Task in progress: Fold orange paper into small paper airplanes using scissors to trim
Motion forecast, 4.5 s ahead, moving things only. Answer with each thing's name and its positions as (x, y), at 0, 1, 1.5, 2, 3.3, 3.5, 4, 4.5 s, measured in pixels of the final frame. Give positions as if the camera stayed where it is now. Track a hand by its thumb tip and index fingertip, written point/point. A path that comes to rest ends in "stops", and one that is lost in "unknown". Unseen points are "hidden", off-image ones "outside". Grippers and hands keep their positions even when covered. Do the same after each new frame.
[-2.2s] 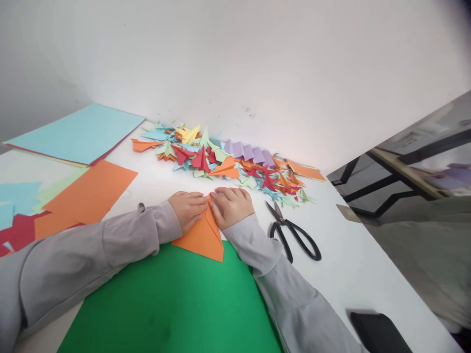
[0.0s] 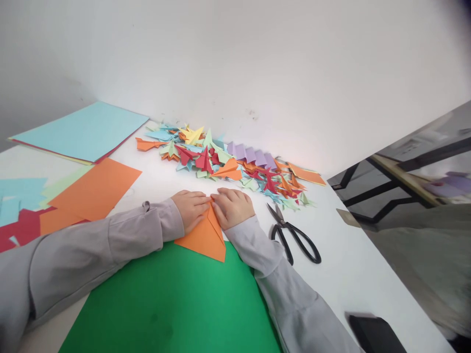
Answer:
folded orange paper airplane: (206, 234) (206, 234) (205, 234) (203, 230) (200, 223) (203, 216) (211, 214) (208, 218)
left hand: (204, 215)/(210, 207) (204, 214)/(209, 207) (204, 215)/(209, 209) (200, 215)/(207, 209) (202, 212)/(198, 202) (214, 204)/(206, 197) (217, 200)/(205, 196) (217, 202)/(209, 199)
right hand: (213, 202)/(211, 196) (212, 201)/(209, 194) (211, 202)/(209, 194) (209, 203)/(208, 193) (210, 200)/(208, 189) (221, 191)/(222, 179) (221, 195)/(226, 211) (217, 199)/(223, 213)

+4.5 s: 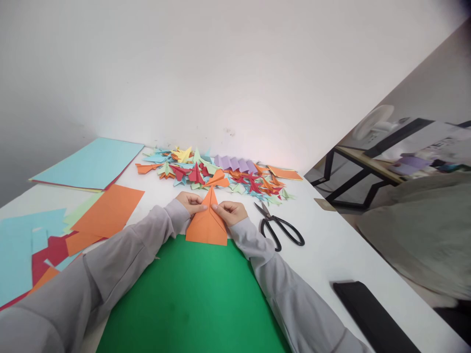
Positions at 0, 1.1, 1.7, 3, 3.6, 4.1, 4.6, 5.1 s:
left hand: (212, 208)/(206, 207) (209, 198)/(204, 203) (200, 208)/(199, 207) (197, 209)/(201, 204) (198, 211)/(204, 204) stops
right hand: (211, 205)/(219, 216) (205, 215)/(210, 204) (206, 217)/(207, 209) (209, 217)/(201, 214) (212, 218)/(205, 215) (213, 218)/(208, 219) (212, 218)/(209, 223) (210, 218)/(210, 225)

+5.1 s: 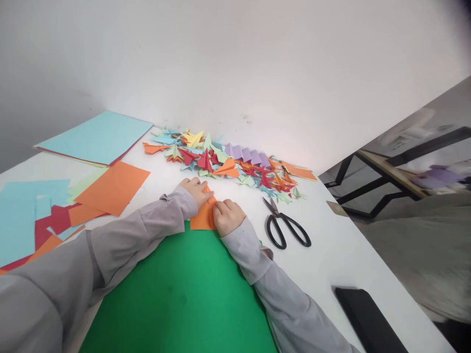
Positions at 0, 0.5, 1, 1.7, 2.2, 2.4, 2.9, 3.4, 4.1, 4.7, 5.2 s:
right hand: (215, 206)/(214, 213) (215, 207)/(213, 208) (227, 219)/(223, 224) (232, 211)/(224, 206) (211, 202)/(210, 196) (210, 199)/(209, 196) (209, 201)/(209, 195) (203, 205)/(203, 200) stops

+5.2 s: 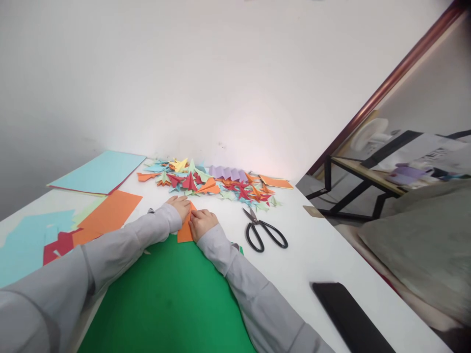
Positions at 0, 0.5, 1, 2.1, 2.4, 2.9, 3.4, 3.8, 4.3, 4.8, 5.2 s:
folded orange paper airplane: (186, 226) (187, 223) (191, 224) (200, 205) (196, 213) (192, 220) (191, 217) (191, 213) stops
left hand: (187, 213)/(191, 210) (185, 209)/(188, 203) (191, 215)/(185, 201) (189, 203)/(196, 204) (189, 211)/(192, 215) (185, 222)/(186, 227) (184, 221)/(185, 225) (184, 220)/(184, 222) (184, 217)/(182, 221) stops
right hand: (190, 222)/(189, 218) (192, 221)/(192, 213) (195, 221)/(198, 206) (206, 210)/(200, 202) (201, 214)/(196, 215) (201, 226)/(196, 224) (200, 230)/(197, 225) (198, 219)/(200, 224) stops

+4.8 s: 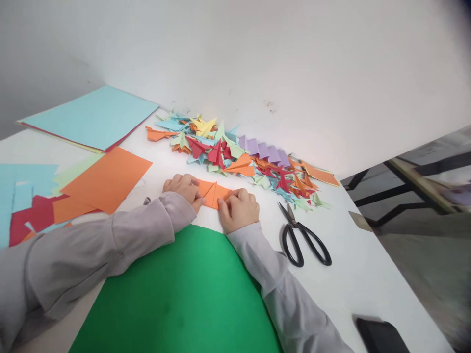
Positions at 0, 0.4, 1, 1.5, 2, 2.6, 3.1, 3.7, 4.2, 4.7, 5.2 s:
left hand: (202, 199)/(197, 203) (205, 197)/(197, 204) (202, 199)/(196, 202) (200, 198)/(196, 203) (201, 199)/(197, 202) (200, 200)/(198, 201) (201, 201)/(210, 193) (203, 200)/(211, 194) (193, 192)/(203, 191) (212, 224)/(214, 210) (208, 221)/(213, 211)
right hand: (219, 199)/(223, 208) (219, 200)/(223, 208) (220, 201)/(224, 210) (219, 201)/(224, 211) (219, 201)/(223, 208) (219, 201)/(223, 205) (219, 201)/(223, 204) (219, 201)/(216, 195) (219, 201)/(217, 194) (220, 200)/(217, 193) (227, 204)/(227, 188)

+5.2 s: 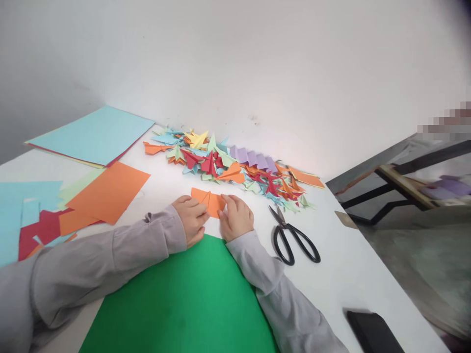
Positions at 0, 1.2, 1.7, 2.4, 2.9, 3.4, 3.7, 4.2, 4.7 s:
folded orange paper airplane: (208, 202) (207, 202) (205, 201) (216, 202) (218, 206) (216, 207) (220, 204) (217, 208) (218, 210)
left hand: (205, 227)/(209, 217) (196, 226)/(205, 216) (193, 209)/(198, 205) (207, 208)/(205, 211) (210, 214)/(206, 218) (206, 211)/(206, 214) (203, 206)/(207, 206) (209, 212)/(209, 214) (211, 216)/(212, 221)
right hand: (221, 210)/(221, 195) (215, 219)/(210, 217) (213, 217)/(209, 217) (216, 207)/(212, 209) (218, 217)/(214, 221) (222, 216)/(215, 218) (228, 213)/(223, 215) (221, 213)/(219, 214) (219, 216)/(216, 220)

